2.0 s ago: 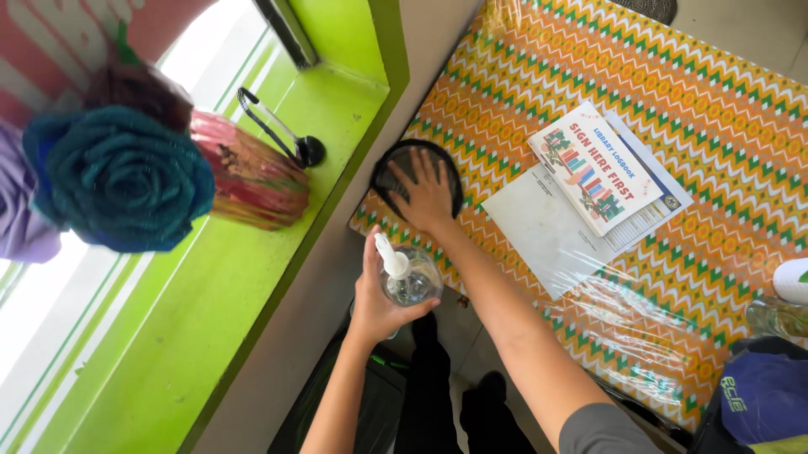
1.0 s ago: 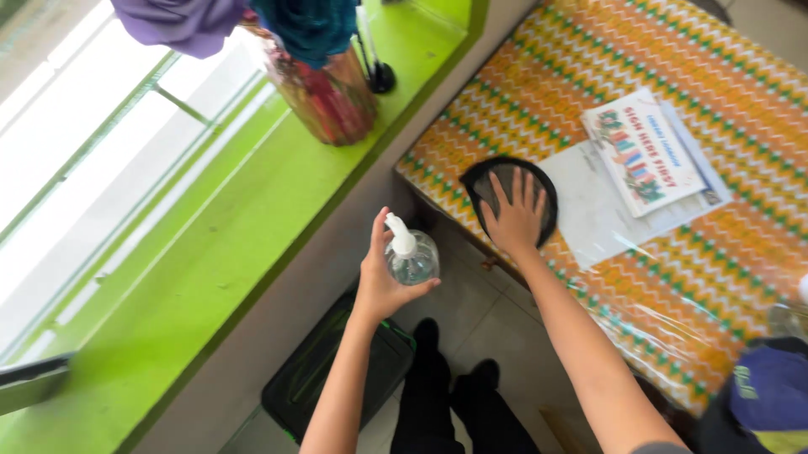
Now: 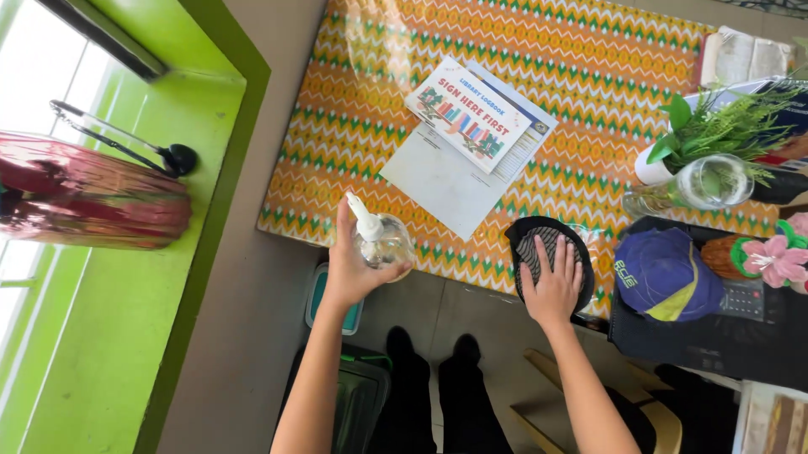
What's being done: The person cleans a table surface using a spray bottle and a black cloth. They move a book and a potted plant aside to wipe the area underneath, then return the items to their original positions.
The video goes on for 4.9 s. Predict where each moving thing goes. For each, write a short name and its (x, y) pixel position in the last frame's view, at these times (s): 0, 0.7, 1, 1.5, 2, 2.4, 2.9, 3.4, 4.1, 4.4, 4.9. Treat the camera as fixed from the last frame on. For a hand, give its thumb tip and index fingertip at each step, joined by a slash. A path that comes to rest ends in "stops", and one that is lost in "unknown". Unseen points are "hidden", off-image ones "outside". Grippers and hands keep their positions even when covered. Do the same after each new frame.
clear spray bottle with white nozzle: (380, 240) (282, 282) (281, 291) (399, 263) (450, 277) (374, 276) (314, 242) (284, 202) (310, 213) stops
round black cloth: (550, 264) (354, 158) (303, 218) (485, 256) (538, 261) (419, 237) (341, 181) (316, 146) (354, 168) stops
left hand: (408, 267)/(345, 196) (328, 300)/(253, 243) (322, 311)/(253, 249) (424, 288)/(367, 214) (470, 301)/(413, 230) (404, 286)/(323, 248) (349, 250)/(274, 226) (326, 210)/(238, 193) (495, 288)/(475, 246) (457, 308)/(425, 277) (361, 302)/(330, 286)
right hand: (524, 266)/(539, 238) (346, 163)/(346, 131) (309, 228)/(294, 202) (458, 266)/(455, 233) (497, 268)/(506, 232) (400, 264)/(381, 233) (336, 214)/(322, 178) (318, 173)/(309, 140) (365, 251)/(356, 232) (375, 295)/(361, 287) (364, 255)/(357, 241)

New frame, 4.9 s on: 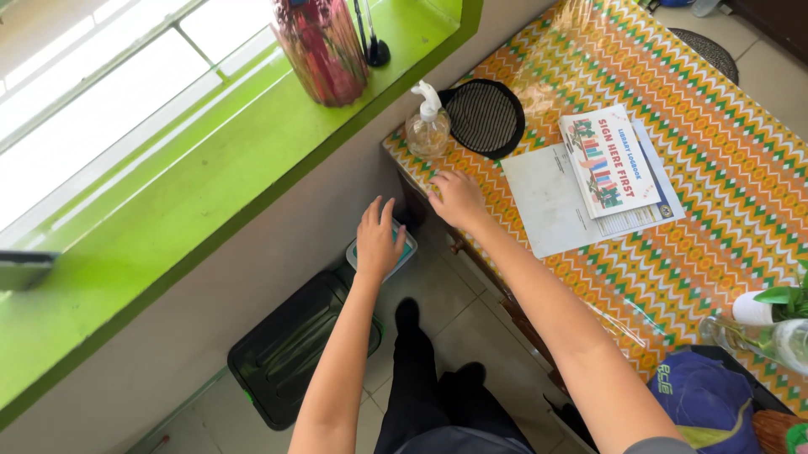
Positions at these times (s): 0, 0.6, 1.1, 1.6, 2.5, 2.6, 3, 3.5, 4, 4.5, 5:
clear spray bottle with white nozzle: (428, 127) (422, 105) (416, 112) (405, 118) (476, 168) (490, 188) (535, 263) (572, 314) (532, 247) (509, 239) (507, 237)
round black cloth: (482, 119) (472, 92) (469, 133) (473, 111) (506, 195) (516, 216) (557, 281) (573, 301) (577, 298) (578, 306) (577, 305)
left hand: (402, 229)/(389, 198) (443, 141)/(408, 74) (434, 140)/(403, 85) (425, 148)/(393, 89) (482, 202)/(470, 132) (493, 221)/(488, 150) (532, 295)/(543, 224) (569, 348)/(582, 271) (548, 275)/(526, 209) (525, 261)/(507, 200) (565, 360)/(591, 304)
right hand: (429, 195)/(431, 181) (460, 117)/(472, 92) (440, 157)/(447, 130) (448, 123)/(457, 98) (469, 219)/(483, 184) (483, 230)/(496, 199) (519, 284)/(539, 253) (561, 313)/(583, 287) (653, 273)/(639, 259) (595, 267)/(602, 266) (585, 293)/(601, 268)

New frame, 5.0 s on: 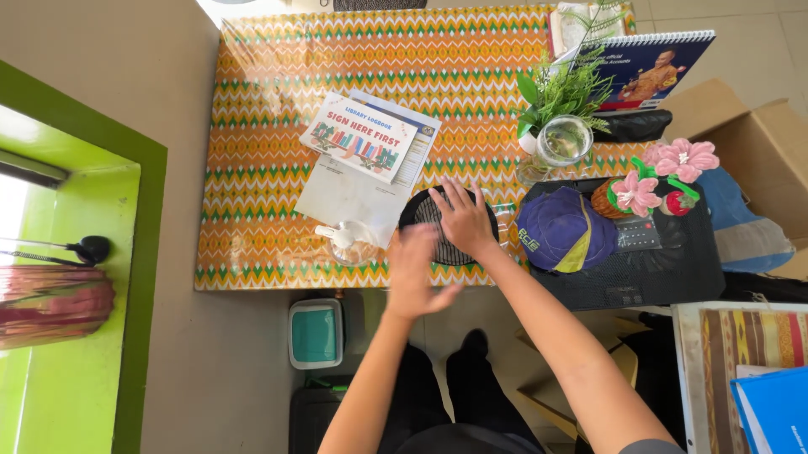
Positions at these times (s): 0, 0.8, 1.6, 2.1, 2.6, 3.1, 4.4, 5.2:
clear spray bottle with white nozzle: (350, 241) (350, 241) (358, 233) (451, 229) (419, 265) (320, 204) (269, 165) (325, 39)
round black cloth: (448, 227) (446, 222) (486, 174) (479, 234) (468, 236) (458, 221) (462, 140) (487, 40)
left hand: (462, 283)/(433, 232) (424, 263)/(414, 267) (384, 242)/(323, 208) (471, 236)/(449, 168) (434, 280)/(434, 228) (356, 214)/(294, 179) (296, 166)/(264, 133) (346, 55)/(301, 7)
right hand: (444, 214)/(432, 189) (453, 216)/(448, 194) (464, 179)/(474, 151) (470, 259)/(467, 241) (447, 251)/(453, 218) (429, 224)/(433, 197) (437, 132)/(445, 108) (462, 29)/(480, 10)

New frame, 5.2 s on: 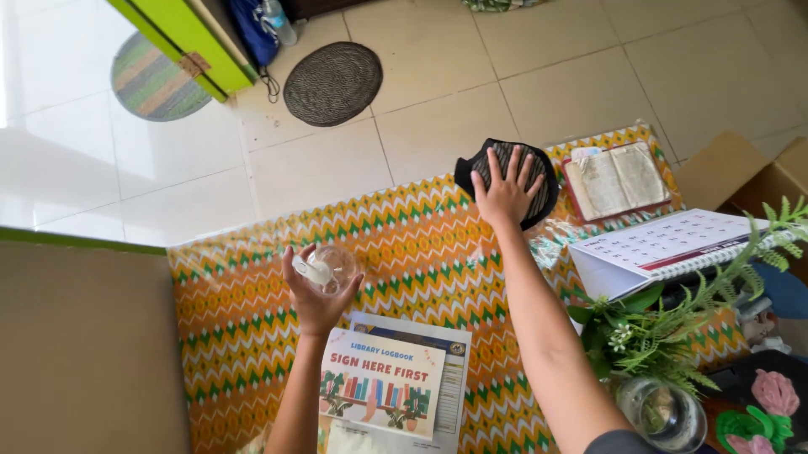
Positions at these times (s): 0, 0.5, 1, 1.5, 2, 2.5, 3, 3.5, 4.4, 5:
clear spray bottle with white nozzle: (327, 270) (301, 279) (298, 271) (304, 270) (305, 270) (306, 268) (305, 270) (311, 270) (303, 273) (298, 275)
round black cloth: (509, 183) (421, 223) (484, 203) (530, 192) (529, 181) (525, 197) (520, 213) (525, 202) (463, 256) (452, 223)
left hand: (358, 278)/(289, 250) (334, 281)/(257, 261) (331, 275)/(252, 254) (334, 274)/(256, 251) (335, 273)/(260, 252) (336, 273)/(256, 251) (336, 274)/(258, 252) (338, 274)/(257, 255) (335, 278)/(252, 257) (333, 279)/(253, 258)
right hand: (475, 177)/(491, 150) (388, 232)/(389, 202) (455, 206)/(461, 178) (503, 188)/(516, 162) (502, 172)/(517, 146) (498, 186)/(517, 160) (491, 206)/(511, 179) (497, 195)/(521, 168) (427, 264)/(441, 227) (426, 234)/(422, 207)

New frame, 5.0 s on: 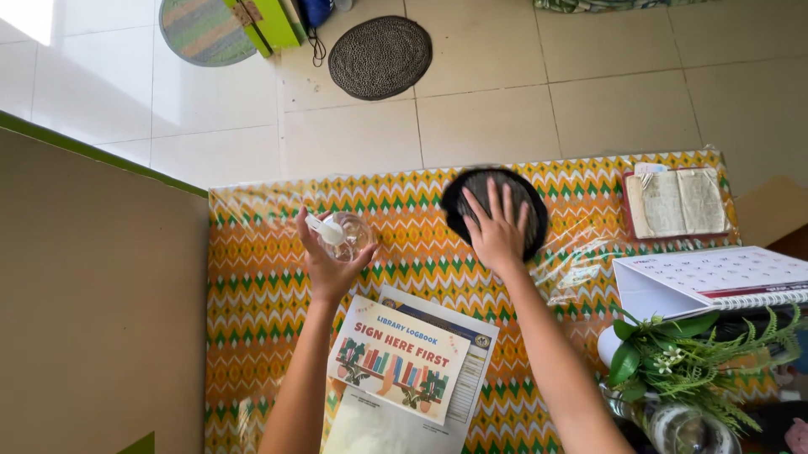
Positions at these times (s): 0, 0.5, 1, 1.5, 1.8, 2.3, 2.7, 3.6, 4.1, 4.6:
clear spray bottle with white nozzle: (341, 236) (328, 247) (276, 310) (270, 323) (263, 321) (259, 382) (264, 364) (256, 447) outside outside
round black cloth: (495, 214) (518, 208) (335, 243) (310, 253) (410, 236) (423, 269) (290, 276) (253, 372) (256, 401) (256, 401)
library logbook with 'Sign Here First' cover: (399, 358) (399, 358) (399, 358) (399, 358) (399, 358) (399, 358) (399, 358) (399, 358) (419, 373) outside
left hand: (373, 247)/(301, 211) (360, 255)/(284, 221) (309, 311)/(228, 293) (301, 317)/(217, 317) (297, 316)/(212, 316) (292, 374)/(213, 368) (299, 359)/(215, 359) (291, 442)/(210, 444) outside outside
right hand: (467, 220)/(468, 192) (486, 206)/(490, 179) (332, 270)/(309, 251) (312, 272)/(286, 257) (399, 248)/(386, 222) (419, 281)/(401, 260) (305, 294)/(277, 284) (270, 368)/(272, 338) (393, 374)/(401, 300) (342, 394)/(338, 335)

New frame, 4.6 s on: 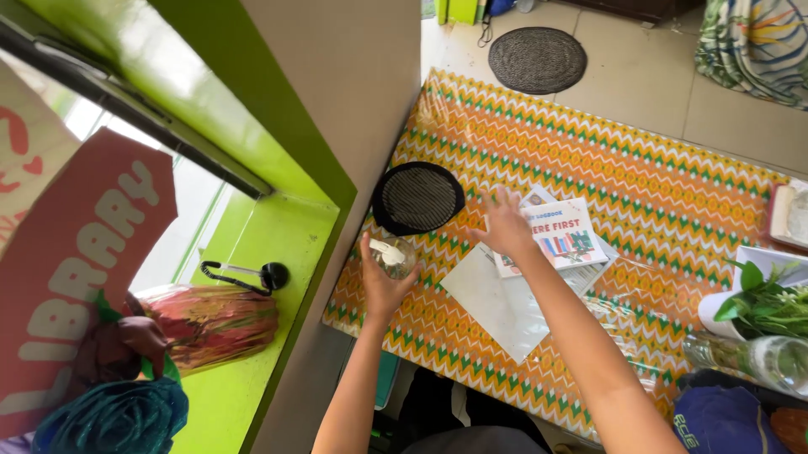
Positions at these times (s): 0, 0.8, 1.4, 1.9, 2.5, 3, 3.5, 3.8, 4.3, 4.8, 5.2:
clear spray bottle with white nozzle: (394, 257) (385, 349) (403, 391) (356, 379) (359, 364) (398, 344) (376, 374) (356, 371) (371, 334) (430, 314) (446, 319)
round black cloth: (418, 198) (452, 300) (482, 322) (419, 311) (408, 291) (538, 349) (492, 342) (409, 295) (428, 285) (551, 351) (593, 376)
left hand: (419, 265)/(364, 233) (413, 347)/(342, 334) (432, 389)/(357, 373) (386, 380)/(312, 358) (392, 372)/(325, 337) (430, 348)/(361, 321) (405, 366)/(331, 365) (386, 366)/(313, 358) (400, 341)/(336, 306) (457, 327)/(402, 284) (473, 340)/(411, 286)
right hand: (467, 234)/(484, 190) (430, 327)/(419, 299) (462, 332)/(455, 304) (397, 329)/(387, 300) (383, 309)/(381, 276) (503, 356)/(508, 324) (468, 364)/(454, 337) (387, 314)/(375, 288) (404, 305)/(398, 274) (516, 359)/(521, 326) (554, 371)/(571, 342)

